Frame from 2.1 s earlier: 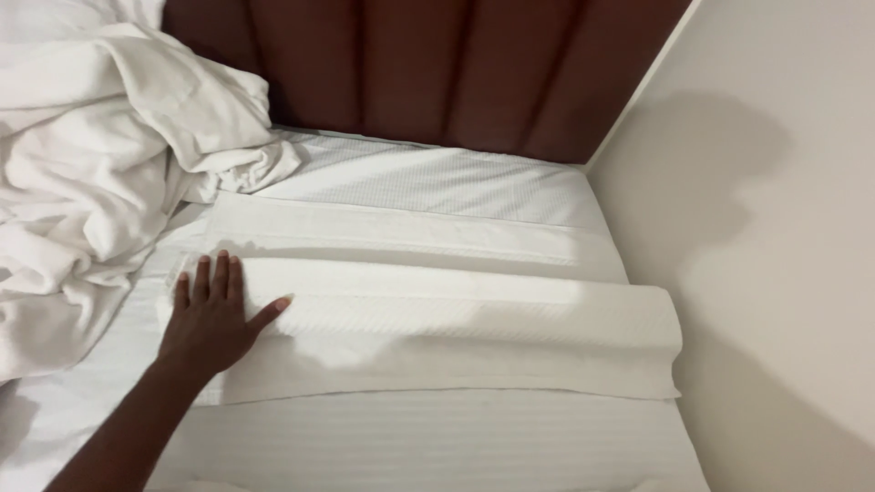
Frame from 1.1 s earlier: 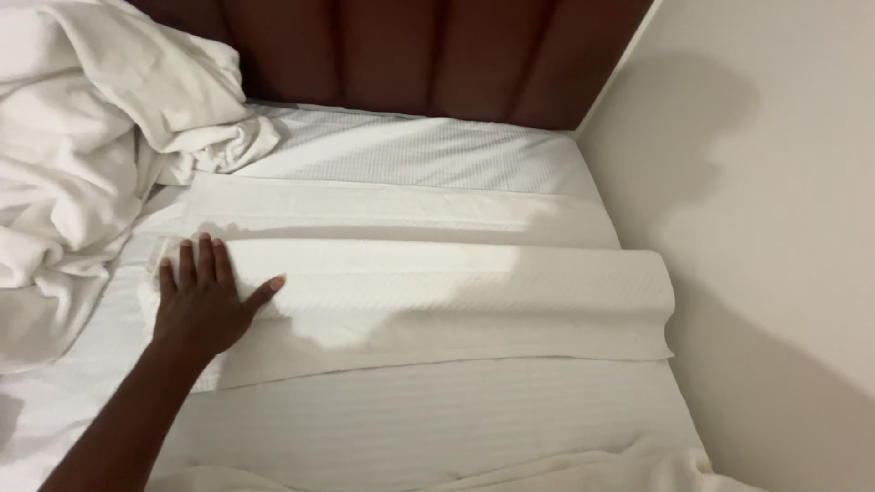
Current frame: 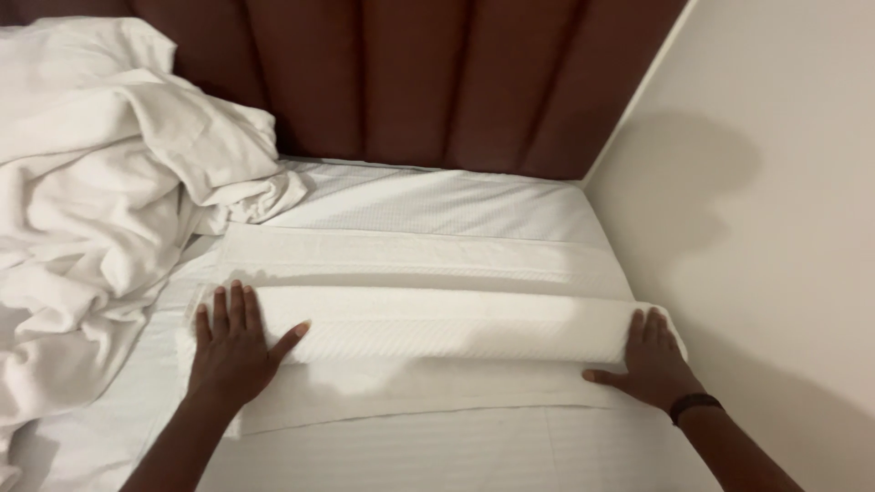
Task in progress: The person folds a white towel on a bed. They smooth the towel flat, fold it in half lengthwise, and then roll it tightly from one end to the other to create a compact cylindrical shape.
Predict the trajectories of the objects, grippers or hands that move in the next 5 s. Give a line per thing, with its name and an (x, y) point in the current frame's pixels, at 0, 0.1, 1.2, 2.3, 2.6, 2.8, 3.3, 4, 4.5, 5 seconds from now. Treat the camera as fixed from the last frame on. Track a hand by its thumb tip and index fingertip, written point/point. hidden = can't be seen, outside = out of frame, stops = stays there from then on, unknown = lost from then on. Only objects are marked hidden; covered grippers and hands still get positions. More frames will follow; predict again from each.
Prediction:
left hand: (303, 329)/(245, 286) (309, 325)/(243, 285) (289, 317)/(219, 291) (310, 362)/(254, 311) (310, 360)/(255, 311) (309, 360)/(255, 312) (309, 361)/(252, 312) (531, 370)/(500, 307) (384, 364)/(355, 301) (278, 373)/(231, 300)
right hand: (586, 378)/(642, 314) (587, 378)/(647, 316) (582, 377)/(644, 314) (361, 380)/(416, 307) (494, 373)/(536, 304) (548, 375)/(591, 310) (599, 378)/(659, 322) (598, 384)/(662, 324) (600, 384)/(665, 325) (546, 377)/(590, 295)

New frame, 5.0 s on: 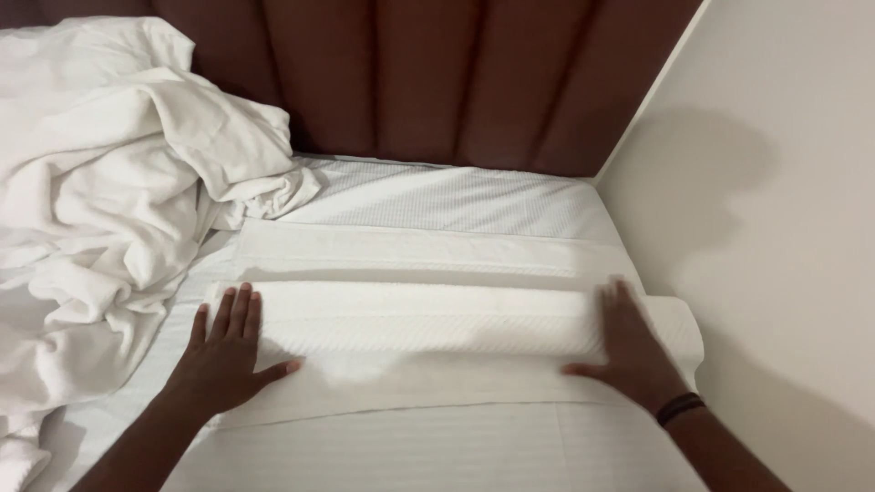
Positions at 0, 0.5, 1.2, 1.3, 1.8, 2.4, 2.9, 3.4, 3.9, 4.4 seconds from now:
white towel: (443, 328) (443, 328) (439, 321) (444, 322) (454, 318) (453, 308) (452, 296) (452, 303) (450, 310) (448, 310)
left hand: (296, 365)/(251, 293) (271, 367)/(252, 291) (188, 369)/(171, 379) (177, 347)/(173, 351) (146, 321)/(175, 314) (196, 283)/(191, 282) (212, 270)/(206, 273) (203, 281)/(194, 292) (204, 301)/(199, 308) (202, 307)/(196, 312)
right hand: (561, 372)/(606, 291) (619, 368)/(679, 302) (680, 390)/(692, 389) (692, 383)/(697, 372) (752, 332)/(727, 325) (712, 296)/(724, 313) (700, 285)/(697, 285) (715, 305)/(708, 292) (701, 335)/(710, 326) (704, 341)/(713, 331)

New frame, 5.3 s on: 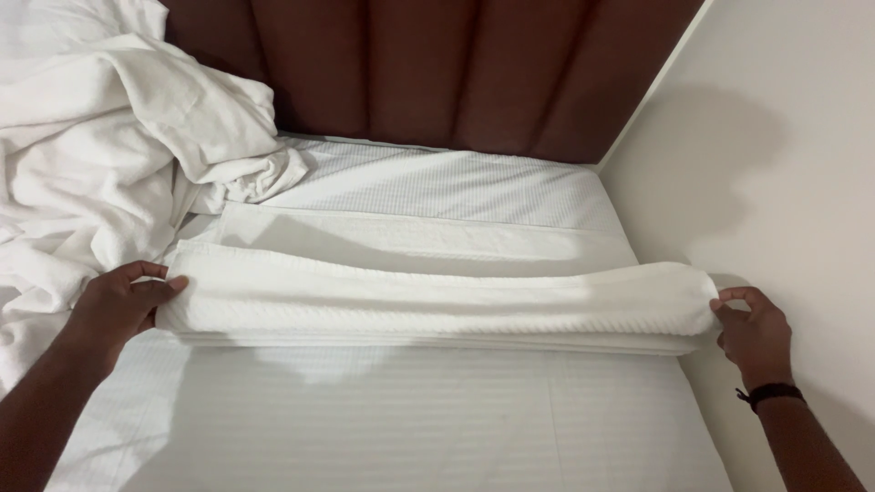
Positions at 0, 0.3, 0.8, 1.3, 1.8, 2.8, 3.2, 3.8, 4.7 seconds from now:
left hand: (183, 284)/(176, 284) (191, 289)/(181, 292) (398, 367)/(389, 302) (385, 376)/(365, 293) (490, 388)/(458, 300) (279, 278)/(181, 278) (281, 279)/(181, 283) (282, 280)/(181, 283) (532, 327)/(467, 269)
right hand: (713, 304)/(716, 302) (696, 322)/(692, 324) (470, 371)/(509, 290) (575, 361)/(640, 300) (607, 363)/(688, 312) (607, 359)/(687, 311) (521, 380)/(560, 279) (566, 355)/(642, 286) (575, 349)/(666, 297)

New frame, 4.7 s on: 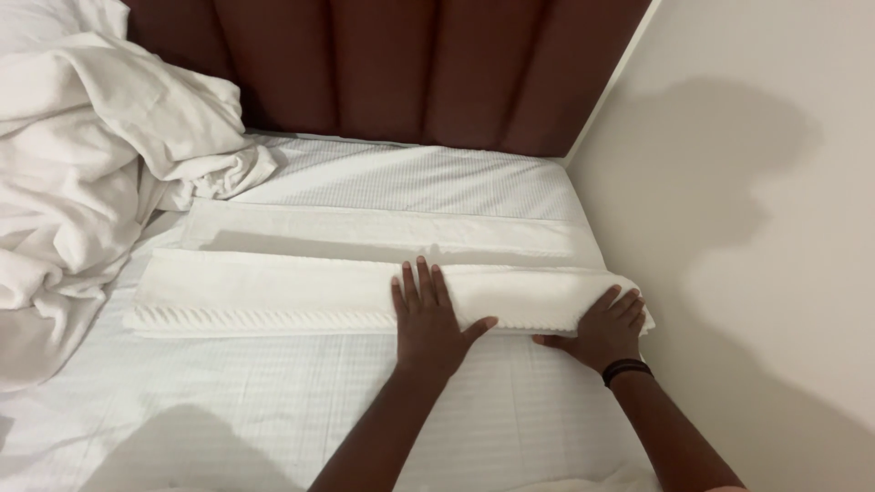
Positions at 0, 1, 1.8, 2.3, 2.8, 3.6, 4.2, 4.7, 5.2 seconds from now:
white towel: (394, 287) (387, 291) (397, 341) (388, 349) (394, 347) (380, 353) (385, 342) stops
left hand: (490, 319)/(428, 265) (204, 338)/(203, 290) (157, 387)/(178, 325) (147, 339)/(106, 316) (154, 313)/(115, 352) (282, 341)/(277, 320) (395, 348)/(397, 302) (438, 360)/(388, 300) (171, 324)/(89, 303)
right hand: (539, 341)/(622, 287) (587, 342)/(605, 289) (638, 350)/(629, 317) (645, 330)/(653, 319) (637, 321)/(645, 330) (534, 326)/(531, 317) (531, 311)/(533, 312) stops

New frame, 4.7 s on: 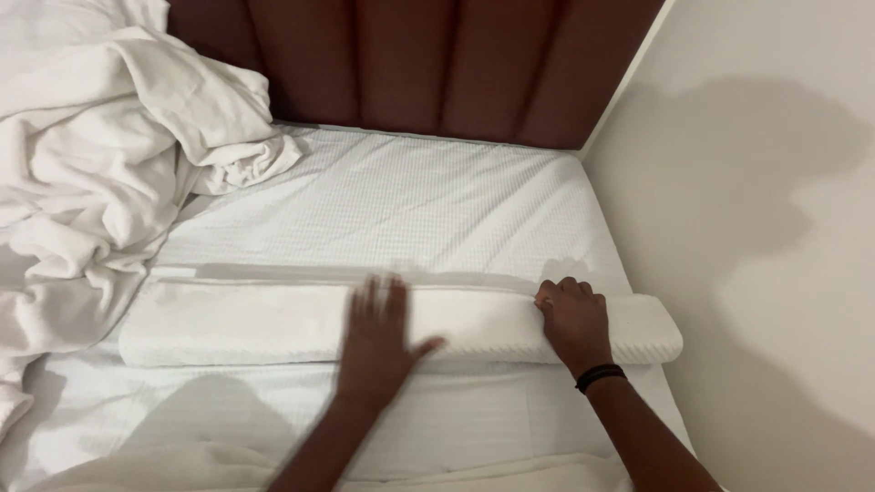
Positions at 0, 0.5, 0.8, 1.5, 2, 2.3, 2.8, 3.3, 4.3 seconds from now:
left hand: (444, 342)/(400, 282) (200, 294)/(129, 270) (352, 340)/(318, 277) (361, 361)/(320, 282) (362, 359)/(319, 282) (360, 358)/(321, 281) (363, 362)/(317, 282) (543, 377)/(498, 297) (195, 288)/(119, 253)
right hand: (542, 300)/(543, 302) (541, 300)/(540, 304) (535, 297)/(534, 293) (378, 387)/(382, 329) (406, 400)/(374, 353) (433, 396)/(489, 303) (568, 381)/(634, 307) (560, 377)/(628, 300) (560, 374)/(629, 300)

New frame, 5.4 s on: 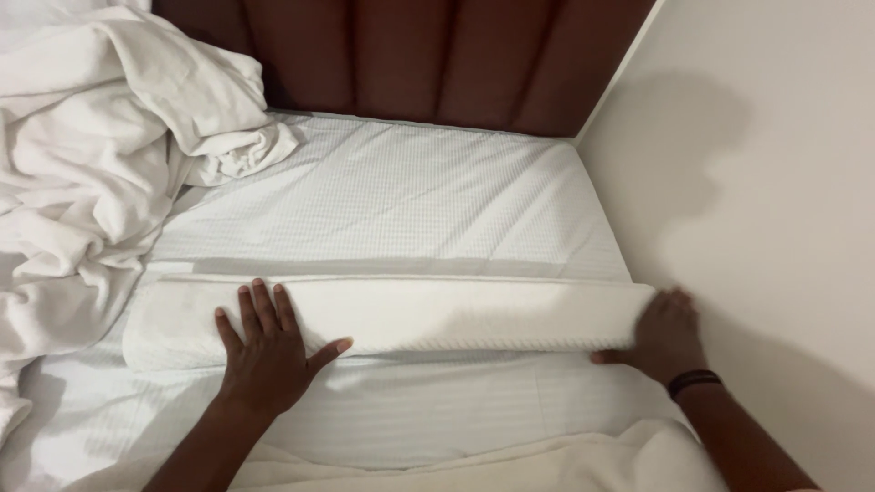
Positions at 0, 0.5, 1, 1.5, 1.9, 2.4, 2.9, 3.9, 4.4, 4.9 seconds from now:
left hand: (345, 345)/(275, 286) (349, 345)/(275, 289) (348, 343)/(276, 286) (379, 334)/(312, 275) (572, 359)/(517, 289) (286, 274)/(210, 252) (235, 279)/(166, 262) (245, 278)/(177, 262) (247, 265)/(178, 250) (476, 327)/(441, 266)
right hand: (595, 360)/(671, 293) (376, 387)/(436, 279) (419, 359)/(475, 274) (591, 299)/(646, 291) (591, 292)/(643, 287) (592, 292)/(646, 286) (527, 294)/(574, 260) (246, 337)/(288, 265) (538, 304)/(582, 274) (534, 302)/(579, 273)

